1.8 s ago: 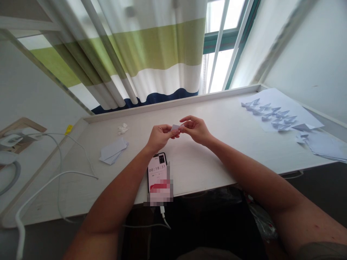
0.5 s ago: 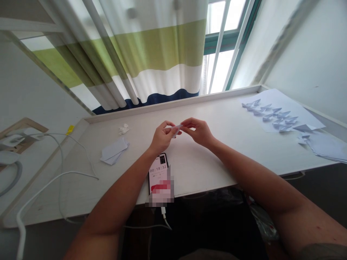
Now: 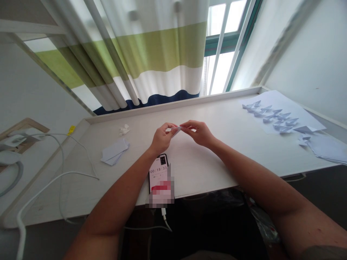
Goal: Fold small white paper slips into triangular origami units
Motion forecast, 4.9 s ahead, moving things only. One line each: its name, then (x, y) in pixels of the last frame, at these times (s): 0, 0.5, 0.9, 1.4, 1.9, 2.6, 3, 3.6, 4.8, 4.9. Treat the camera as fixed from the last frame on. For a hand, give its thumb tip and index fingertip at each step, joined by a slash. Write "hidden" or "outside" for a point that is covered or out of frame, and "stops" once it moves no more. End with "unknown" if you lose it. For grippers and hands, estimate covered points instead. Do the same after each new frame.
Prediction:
left hand: (180, 127)/(177, 131) (181, 131)/(180, 132) (180, 130)/(180, 130) (179, 131)/(177, 130) (180, 130)/(177, 127) (182, 130)/(175, 124) (181, 132)/(175, 124) (181, 130)/(174, 126) stops

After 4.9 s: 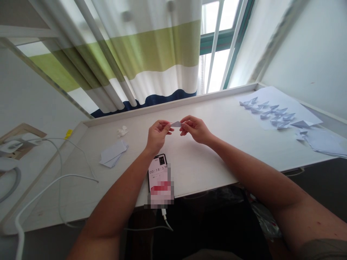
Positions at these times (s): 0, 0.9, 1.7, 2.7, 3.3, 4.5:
left hand: (173, 123)/(169, 125) (172, 126)/(172, 126) (174, 126)/(170, 125) (176, 126)/(175, 131) (176, 125)/(171, 126) (178, 134)/(174, 133)

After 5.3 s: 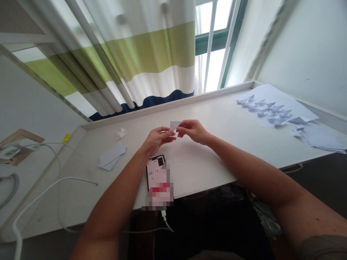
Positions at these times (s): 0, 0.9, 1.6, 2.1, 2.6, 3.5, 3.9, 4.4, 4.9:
small folded white paper: (175, 126) (175, 127) (172, 130) (173, 129) (173, 126) (170, 129) stops
left hand: (175, 132)/(170, 131) (178, 132)/(174, 126) (175, 130)/(175, 127) (170, 127)/(174, 126) (175, 128)/(168, 123) (175, 127)/(172, 130) (173, 127)/(172, 128) (177, 129)/(177, 130) (174, 129)/(172, 128)
right hand: (175, 130)/(176, 131) (175, 130)/(176, 132) (173, 131)/(173, 132) (174, 127)/(174, 128) (171, 130)/(176, 124) (170, 135)/(174, 126) (172, 137)/(173, 132) (172, 134)/(173, 134) (174, 134)/(171, 134)

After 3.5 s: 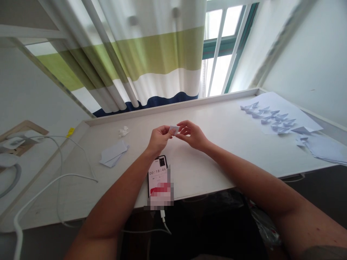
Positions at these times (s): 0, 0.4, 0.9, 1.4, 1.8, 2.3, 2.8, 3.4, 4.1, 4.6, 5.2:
small folded white paper: (174, 130) (175, 132) (177, 134) (176, 131) (176, 133) (178, 130) (179, 131) (179, 130) (179, 134) (180, 135) (178, 130)
right hand: (174, 136)/(178, 127) (175, 138)/(177, 133) (176, 134)/(176, 135) (178, 135)/(174, 135) (177, 136)/(175, 136) (178, 130)/(180, 132) (178, 130)/(181, 130) (179, 129)/(185, 128) (177, 131)/(179, 131) (178, 132)/(180, 128) (177, 128)/(181, 133)

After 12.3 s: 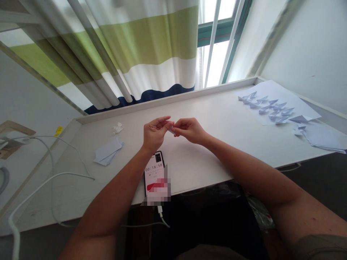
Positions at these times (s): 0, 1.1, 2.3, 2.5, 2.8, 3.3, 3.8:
left hand: (176, 124)/(170, 118) (176, 124)/(172, 124) (176, 125)/(170, 121) (176, 126)/(171, 122) (177, 126)/(175, 126) (176, 124)/(174, 124) (169, 118)/(167, 119)
right hand: (170, 130)/(173, 133) (171, 129)/(171, 125) (172, 125)/(178, 122) (171, 126)/(177, 125) (169, 130)/(175, 131) (172, 124)/(175, 128) (177, 116)/(179, 120)

